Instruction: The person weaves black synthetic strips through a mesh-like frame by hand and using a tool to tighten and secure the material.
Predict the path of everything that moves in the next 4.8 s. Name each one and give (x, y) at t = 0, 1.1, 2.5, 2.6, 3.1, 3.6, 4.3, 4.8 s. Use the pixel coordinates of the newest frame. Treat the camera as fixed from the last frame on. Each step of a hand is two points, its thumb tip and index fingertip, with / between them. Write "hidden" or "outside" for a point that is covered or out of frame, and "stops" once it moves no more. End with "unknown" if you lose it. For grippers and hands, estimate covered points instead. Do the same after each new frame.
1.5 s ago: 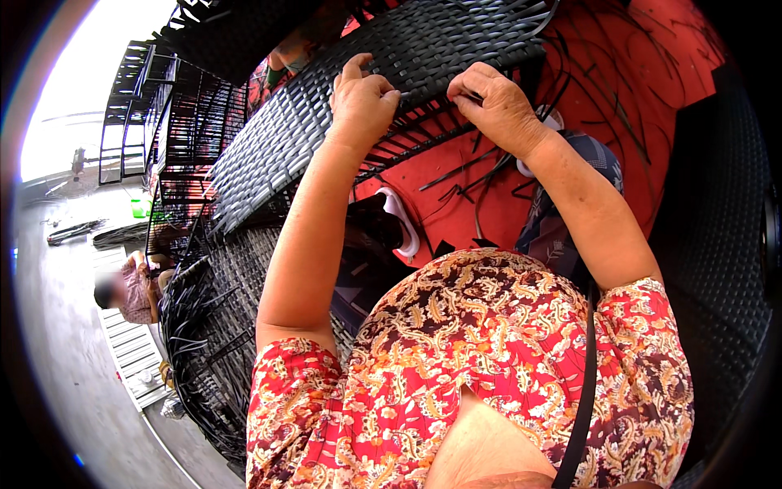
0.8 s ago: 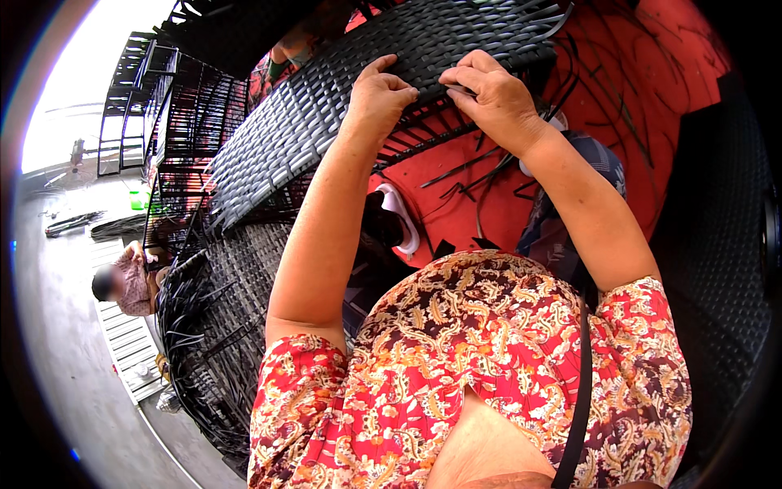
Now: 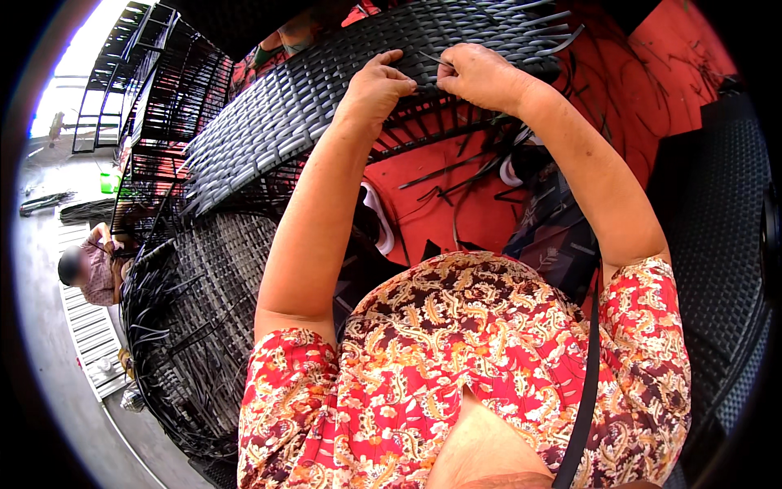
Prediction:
short black synthetic strip: (433, 60) (376, 55) (409, 51) (406, 51) (418, 52) (435, 58) hidden hidden
left hand: (415, 86)/(413, 87) (364, 63)/(372, 63) (397, 56)/(403, 62) (394, 56)/(400, 62) (407, 59)/(414, 60) (429, 58)/(434, 62) (436, 59)/(440, 62) (476, 93)/(473, 90)
right hand: (446, 86)/(448, 82) (467, 205)/(465, 228) (531, 89)/(550, 97) (528, 83)/(550, 90) (524, 77)/(543, 79) (531, 72)/(555, 78) (535, 76)/(561, 83) (534, 78)/(560, 85)

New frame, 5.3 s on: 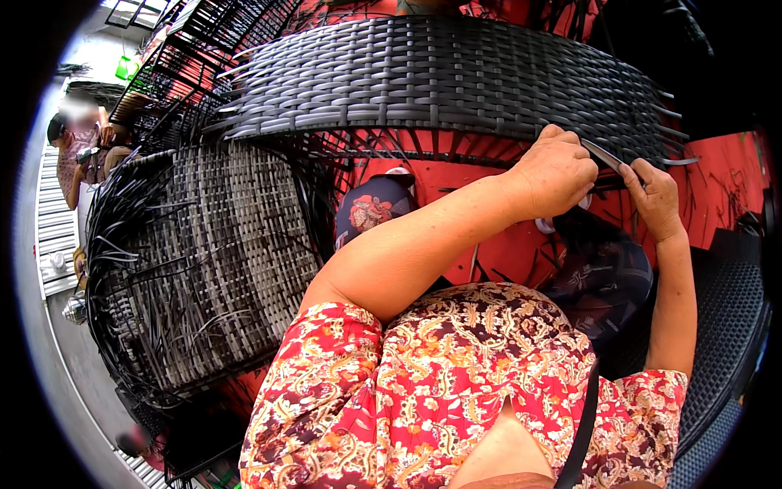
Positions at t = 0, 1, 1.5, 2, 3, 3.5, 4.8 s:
pointed metal weaving tool: (615, 163) (617, 165) (648, 182) (662, 201) (645, 217) stops
left hand: (587, 188)/(585, 183) (590, 194)/(584, 190) (597, 193)/(588, 189) (589, 191)/(587, 186) (581, 195)/(586, 193) (608, 158)/(608, 158) (610, 154)/(607, 154)
right hand: (624, 166)/(634, 177) (629, 169)/(641, 184) (658, 190)/(662, 207) (662, 206)/(648, 221) (654, 214)/(633, 227) (648, 212)/(631, 228) (645, 212)/(630, 230)

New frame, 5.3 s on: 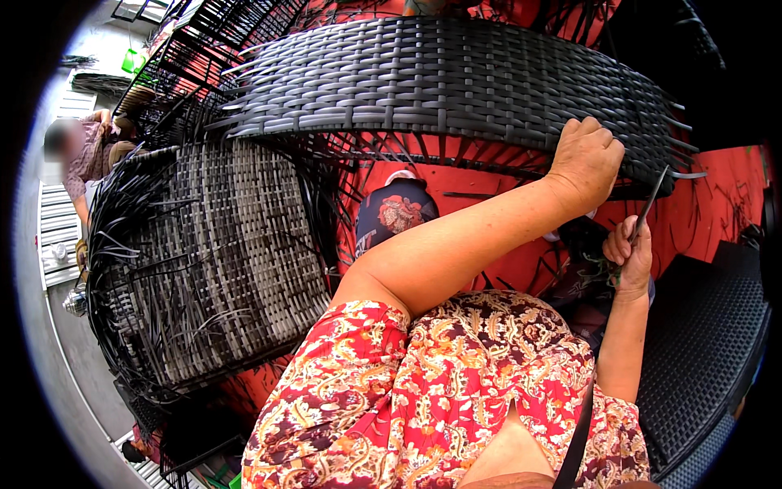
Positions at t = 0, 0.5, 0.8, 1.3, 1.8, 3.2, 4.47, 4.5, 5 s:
pointed metal weaving tool: (643, 218) (641, 217) (642, 216) (643, 217) (657, 190) (638, 103) (644, 107) stops
long black synthetic strip: hidden hidden hidden hidden hidden hidden (215, 152) (216, 152) (236, 150)
left hand: (613, 163)/(612, 160) (613, 164)/(612, 160) (613, 161)/(611, 158) (612, 165)/(615, 152) (391, 136)/(394, 126) (271, 141)/(276, 141) (263, 138)/(270, 147) stops
right hand: (645, 217)/(629, 234) (646, 218)/(630, 235) (645, 217)/(629, 233) (646, 217)/(629, 232) (646, 174)/(638, 179) (634, 109)/(636, 100) stops

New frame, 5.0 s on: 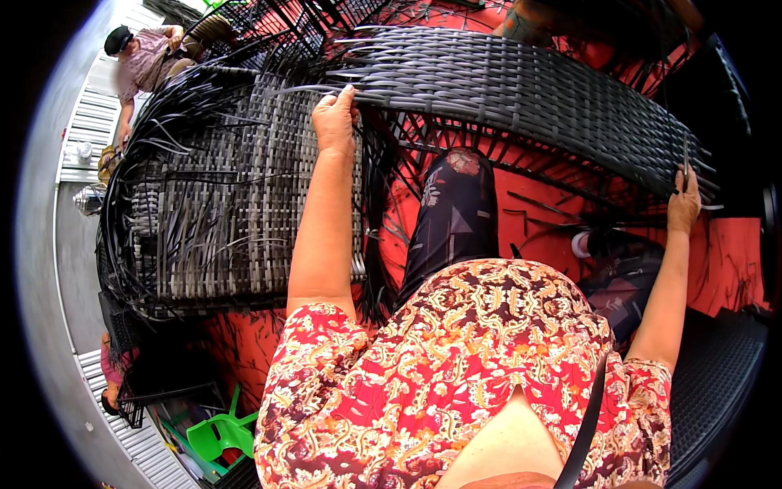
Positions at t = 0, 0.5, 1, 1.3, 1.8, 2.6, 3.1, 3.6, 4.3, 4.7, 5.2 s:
pointed metal weaving tool: (686, 171) (679, 168) (673, 162) (658, 147) (658, 149) (650, 157) (492, 161) (492, 180) (499, 150) (496, 151) (495, 143)
left hand: (350, 86)/(351, 98) (343, 95)/(345, 108) (425, 105)/(425, 96) (421, 103)/(422, 91) (429, 109)/(433, 96) (386, 112)/(385, 104) (397, 65)/(369, 47) (401, 68)/(369, 54) (412, 64)/(381, 51) stops
right hand: (680, 171)/(682, 164) (675, 168)/(679, 159) (668, 163)/(674, 155) (654, 151)/(660, 144) (655, 153)/(661, 147) (631, 163)/(624, 163) (487, 163)/(487, 174) (484, 167)/(480, 174) (490, 149)/(488, 159) (489, 154)/(487, 165) (488, 148)/(488, 159)

